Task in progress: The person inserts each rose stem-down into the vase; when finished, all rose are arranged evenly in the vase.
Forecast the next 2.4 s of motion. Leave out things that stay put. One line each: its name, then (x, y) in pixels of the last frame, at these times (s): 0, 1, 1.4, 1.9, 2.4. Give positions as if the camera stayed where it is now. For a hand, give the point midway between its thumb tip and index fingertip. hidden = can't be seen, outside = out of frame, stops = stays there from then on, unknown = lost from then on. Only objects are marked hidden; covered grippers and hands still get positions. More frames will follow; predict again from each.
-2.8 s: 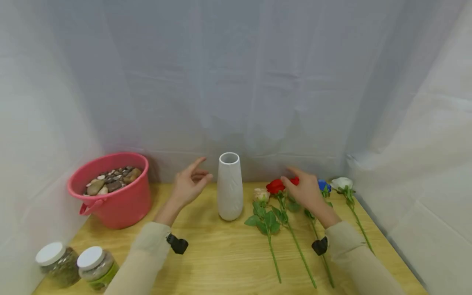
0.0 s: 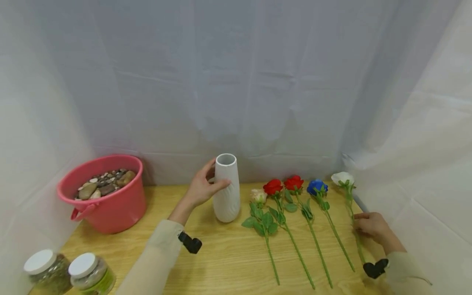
white rose: (343, 179) (340, 128) (341, 117) (347, 109) hidden
right hand: (343, 217) (299, 174) (285, 158) (277, 139) unknown

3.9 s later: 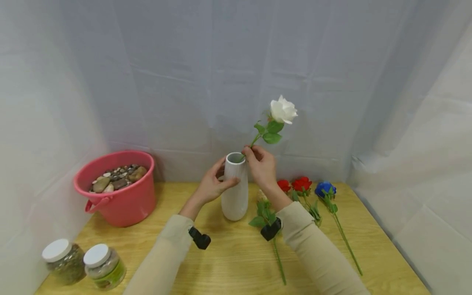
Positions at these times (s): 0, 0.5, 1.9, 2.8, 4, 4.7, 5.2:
white rose: (282, 111) (272, 115) (243, 137) stops
right hand: (239, 148) (238, 149) (242, 155) (289, 166) (331, 204) (331, 214) (329, 217)

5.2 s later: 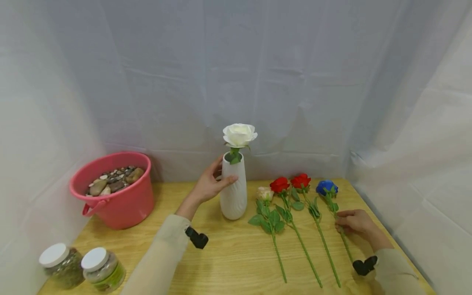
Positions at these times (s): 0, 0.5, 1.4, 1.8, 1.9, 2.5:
blue rose: (327, 189) (333, 170) (347, 143) (347, 134) (348, 134) hidden
right hand: (328, 214) (328, 200) (308, 169) (302, 154) (300, 151) unknown

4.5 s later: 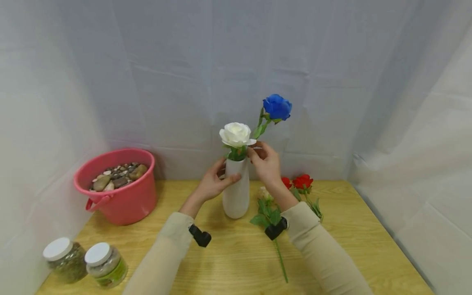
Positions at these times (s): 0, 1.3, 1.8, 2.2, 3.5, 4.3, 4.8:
blue rose: (277, 107) (273, 124) (259, 131) (255, 134) (257, 140) stops
right hand: (243, 147) (248, 141) (242, 150) (240, 153) (284, 166) (308, 184) (314, 202)

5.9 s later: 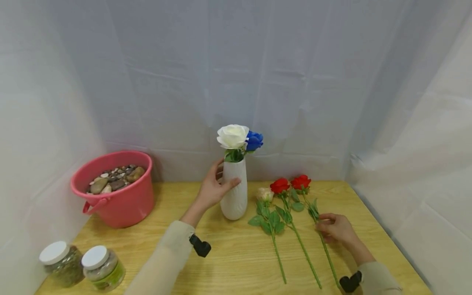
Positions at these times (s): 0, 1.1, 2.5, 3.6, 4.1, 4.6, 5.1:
large red rose: (301, 183) (317, 160) (373, 113) (368, 96) (337, 91) (305, 91) (281, 102)
right hand: (309, 219) (307, 204) (298, 147) (280, 135) (259, 138) (245, 145) (238, 153)

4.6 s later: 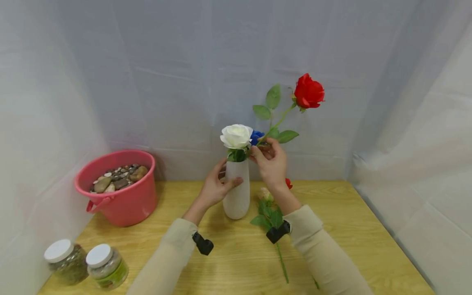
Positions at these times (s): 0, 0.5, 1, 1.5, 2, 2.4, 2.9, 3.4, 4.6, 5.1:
large red rose: (308, 92) (284, 102) (277, 104) (274, 109) (259, 124) stops
right hand: (248, 145) (241, 153) (243, 146) (248, 139) (239, 152) (239, 155) (244, 153) (280, 164) (287, 214) (286, 220)

